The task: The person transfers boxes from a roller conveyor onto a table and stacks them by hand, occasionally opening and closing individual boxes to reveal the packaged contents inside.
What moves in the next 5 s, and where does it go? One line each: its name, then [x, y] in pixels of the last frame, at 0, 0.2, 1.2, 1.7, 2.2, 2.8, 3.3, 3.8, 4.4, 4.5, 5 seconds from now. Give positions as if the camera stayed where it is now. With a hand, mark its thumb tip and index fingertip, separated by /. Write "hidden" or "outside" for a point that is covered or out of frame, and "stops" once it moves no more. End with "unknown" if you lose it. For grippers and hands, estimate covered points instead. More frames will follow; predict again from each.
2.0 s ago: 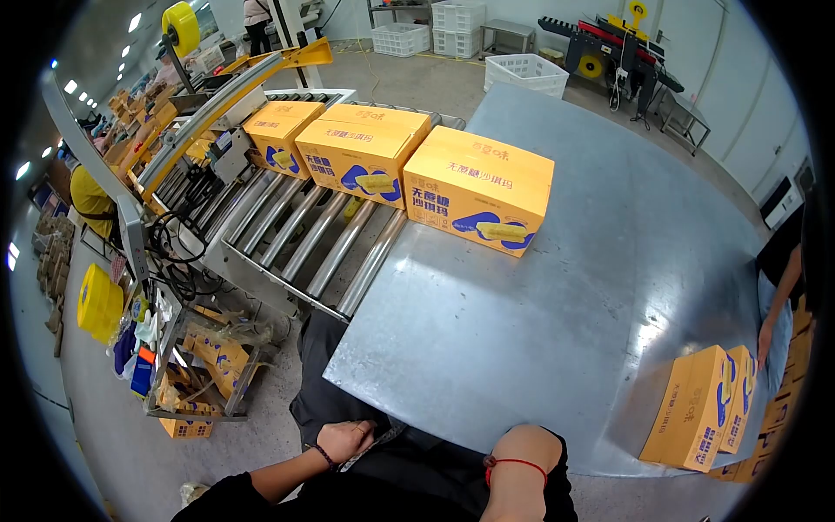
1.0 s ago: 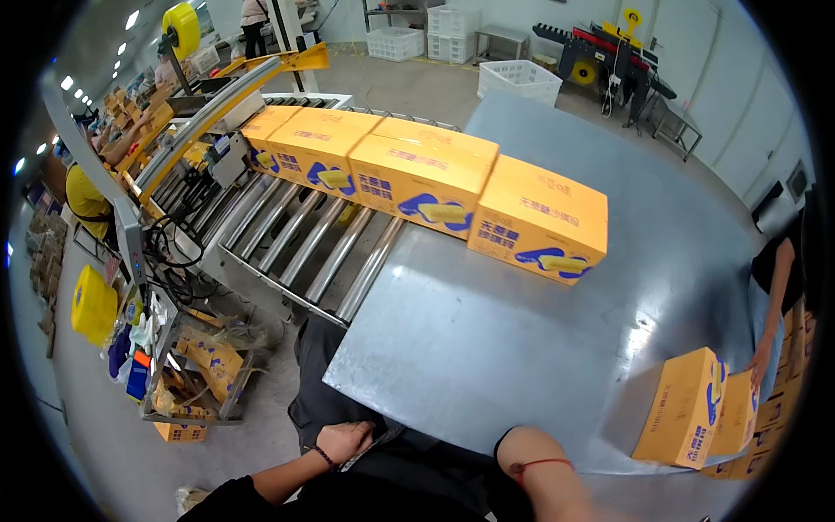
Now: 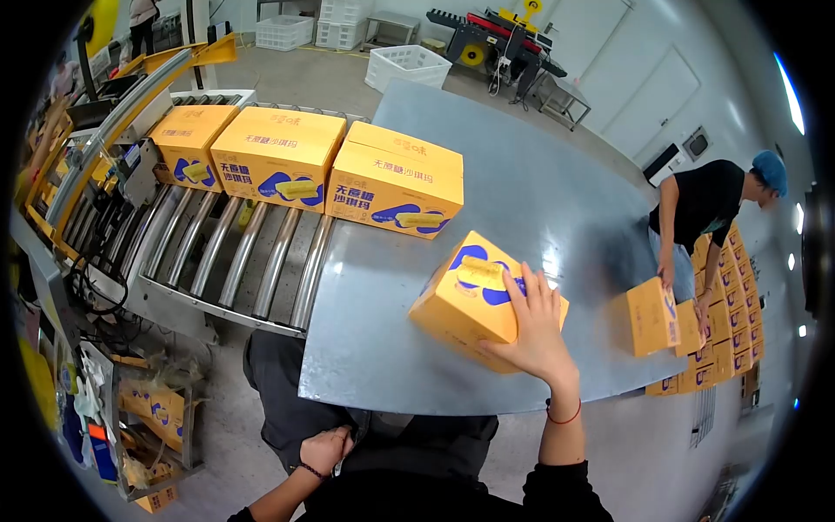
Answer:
yellow and blue carton: [483, 300] [539, 291] [630, 327] stops
yellow and blue carton: [395, 180] [395, 180] [429, 221] [532, 292] [600, 323] [636, 326] stops
yellow and blue carton: [278, 157] [278, 157] [278, 157] [278, 157] [278, 157] [394, 236] [525, 290] [645, 313] stops
yellow and blue carton: [192, 146] [192, 146] [192, 146] [192, 146] [192, 146] [192, 146] [192, 146] [192, 146] [372, 245] [379, 265] [543, 329]
right hand: [486, 345]/[510, 273] [534, 310]/[570, 264] [460, 204]/[484, 179] [529, 309]/[559, 267] [600, 286]/[610, 271] [434, 251]/[455, 191] [525, 309]/[562, 269] [557, 255]/[571, 235] [389, 269]/[395, 212] [383, 293]/[384, 224] [537, 330]/[583, 296]

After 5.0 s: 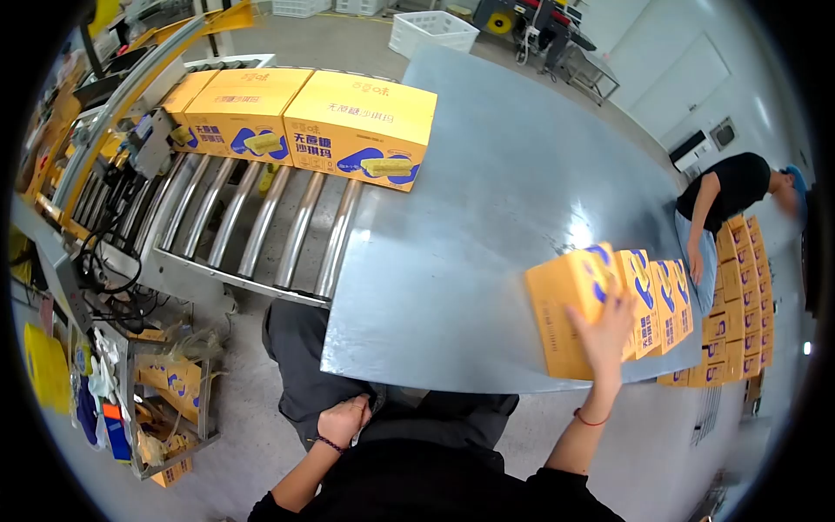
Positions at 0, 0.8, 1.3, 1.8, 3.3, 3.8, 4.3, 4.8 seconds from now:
yellow and blue carton: [577, 311] [693, 296] stops
yellow and blue carton: [361, 128] [428, 149] [423, 239] [599, 310] [682, 306] stops
yellow and blue carton: [248, 115] [248, 115] [248, 115] [248, 115] [467, 249] [616, 344] [644, 310] [663, 326]
yellow and blue carton: [183, 107] [183, 107] [183, 107] [183, 107] [183, 107] [183, 107] [183, 107] [430, 152]
right hand: [567, 309]/[615, 278] [447, 132]/[469, 111] [407, 257]/[416, 178] [569, 304]/[615, 274] [430, 286]/[471, 218] [567, 347]/[618, 323] [632, 297]/[651, 281] [421, 116]/[440, 98]

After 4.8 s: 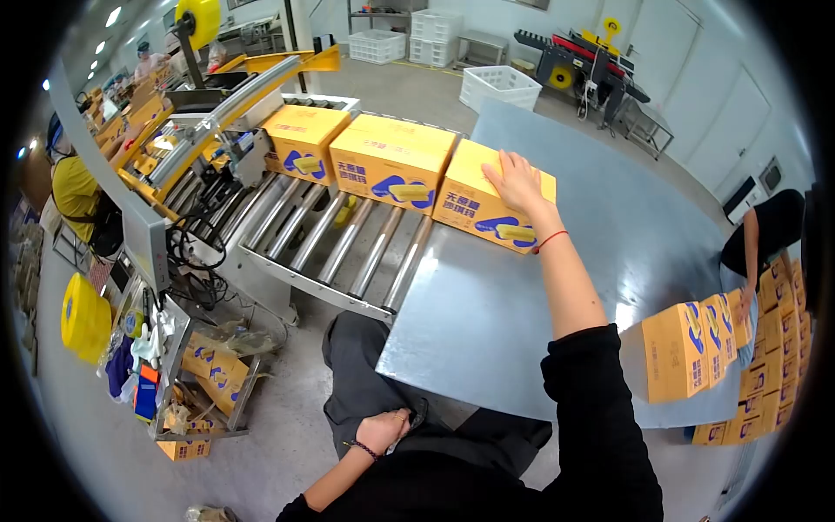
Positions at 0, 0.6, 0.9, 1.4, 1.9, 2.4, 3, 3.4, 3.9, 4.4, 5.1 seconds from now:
yellow and blue carton: [493, 196] [517, 256] [602, 301] [646, 346] [675, 331] stops
yellow and blue carton: [391, 161] [391, 161] [391, 161] [391, 161] [465, 187] [470, 257] [611, 337] [626, 343] [638, 348] stops
yellow and blue carton: [307, 141] [307, 141] [307, 141] [307, 141] [307, 141] [307, 141] [307, 141] [307, 141] [461, 179] [475, 252] [472, 348]
right hand: [487, 165]/[503, 151] [501, 274]/[524, 217] [598, 310]/[633, 275] [651, 334]/[676, 316] [479, 166]/[496, 150] [472, 287]/[480, 218] [610, 345]/[648, 309] [619, 319]/[646, 293] [458, 158]/[481, 144] [481, 295]/[498, 226] [460, 397]/[436, 386]

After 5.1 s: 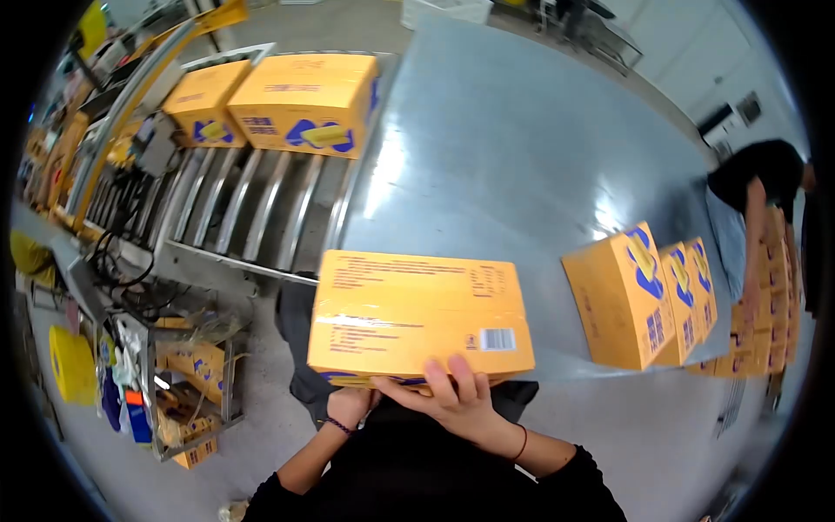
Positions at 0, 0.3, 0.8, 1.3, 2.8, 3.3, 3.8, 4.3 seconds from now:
yellow and blue carton: [420, 317] [531, 323] [640, 288] [690, 294] stops
yellow and blue carton: [307, 104] [307, 104] [307, 104] [430, 123] [647, 316] stops
yellow and blue carton: [209, 104] [209, 104] [209, 104] [209, 104] [209, 104] [415, 178] [465, 227] [616, 304]
right hand: [412, 379]/[377, 375] [512, 371]/[531, 318] [650, 303]/[675, 272] [425, 104]/[453, 78] [570, 165]/[585, 137] [432, 209]/[443, 144] [471, 266]/[500, 182] [630, 269]/[653, 249]

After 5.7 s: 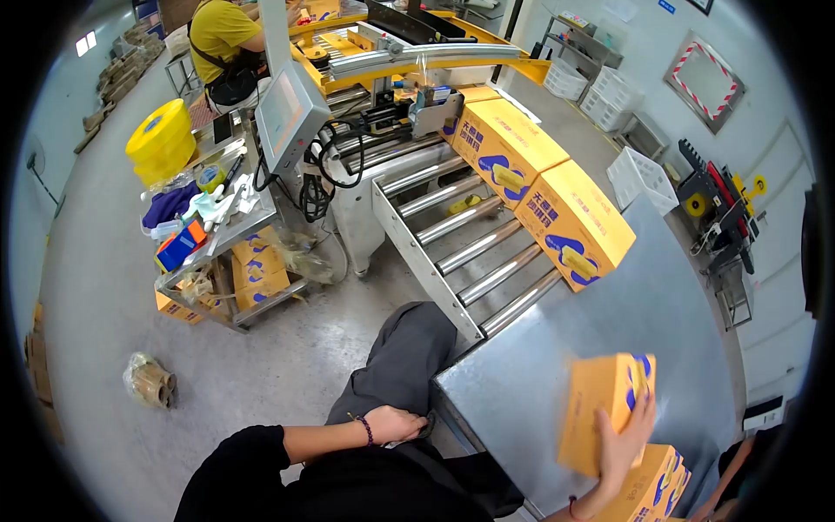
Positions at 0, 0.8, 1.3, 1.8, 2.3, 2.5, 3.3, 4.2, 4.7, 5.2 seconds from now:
yellow and blue carton: [607, 411] [650, 480] stops
yellow and blue carton: [574, 224] [640, 296] [606, 327] [621, 383] [618, 466] [577, 454] [590, 442] [582, 419] [577, 428] [586, 433]
left hand: [419, 431]/[423, 422] [419, 430]/[423, 424] [417, 429]/[423, 423] [498, 455]/[514, 406] [610, 413]/[609, 418] [616, 380]/[607, 417] [566, 496]/[612, 460] [579, 471]/[624, 433] [638, 421]/[630, 409] [650, 428]/[647, 422]
right hand: [603, 416]/[645, 389] [645, 298]/[658, 286] [577, 359]/[618, 317] [553, 434]/[624, 433] [609, 511]/[625, 506] [618, 487]/[652, 475] [646, 422]/[652, 424] [646, 411]/[647, 411] [653, 413]/[653, 415] [682, 419]/[668, 416]

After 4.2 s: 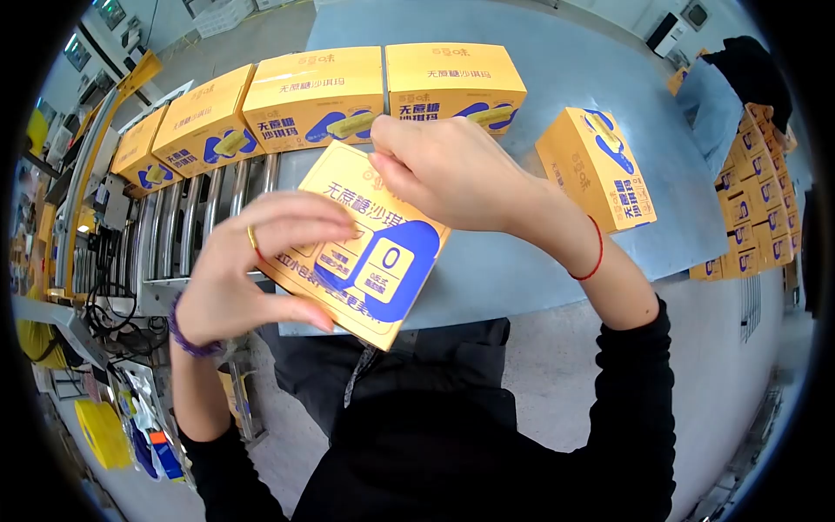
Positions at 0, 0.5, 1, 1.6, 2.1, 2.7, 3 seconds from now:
yellow and blue carton: [355, 245] [367, 265] [387, 261] [353, 257] [328, 247] [346, 233] [368, 241]
left hand: [334, 332]/[344, 235] [371, 193]/[357, 190] [404, 176]/[385, 178] [360, 141]/[366, 157] [309, 296]/[288, 159] [337, 324]/[310, 163] [343, 348]/[317, 176]
right hand: [380, 167]/[394, 162] [384, 161]/[402, 157] [433, 117]/[431, 132] [375, 204]/[402, 130] [396, 174]/[405, 169] [392, 275]/[369, 221] [444, 241]/[451, 188]

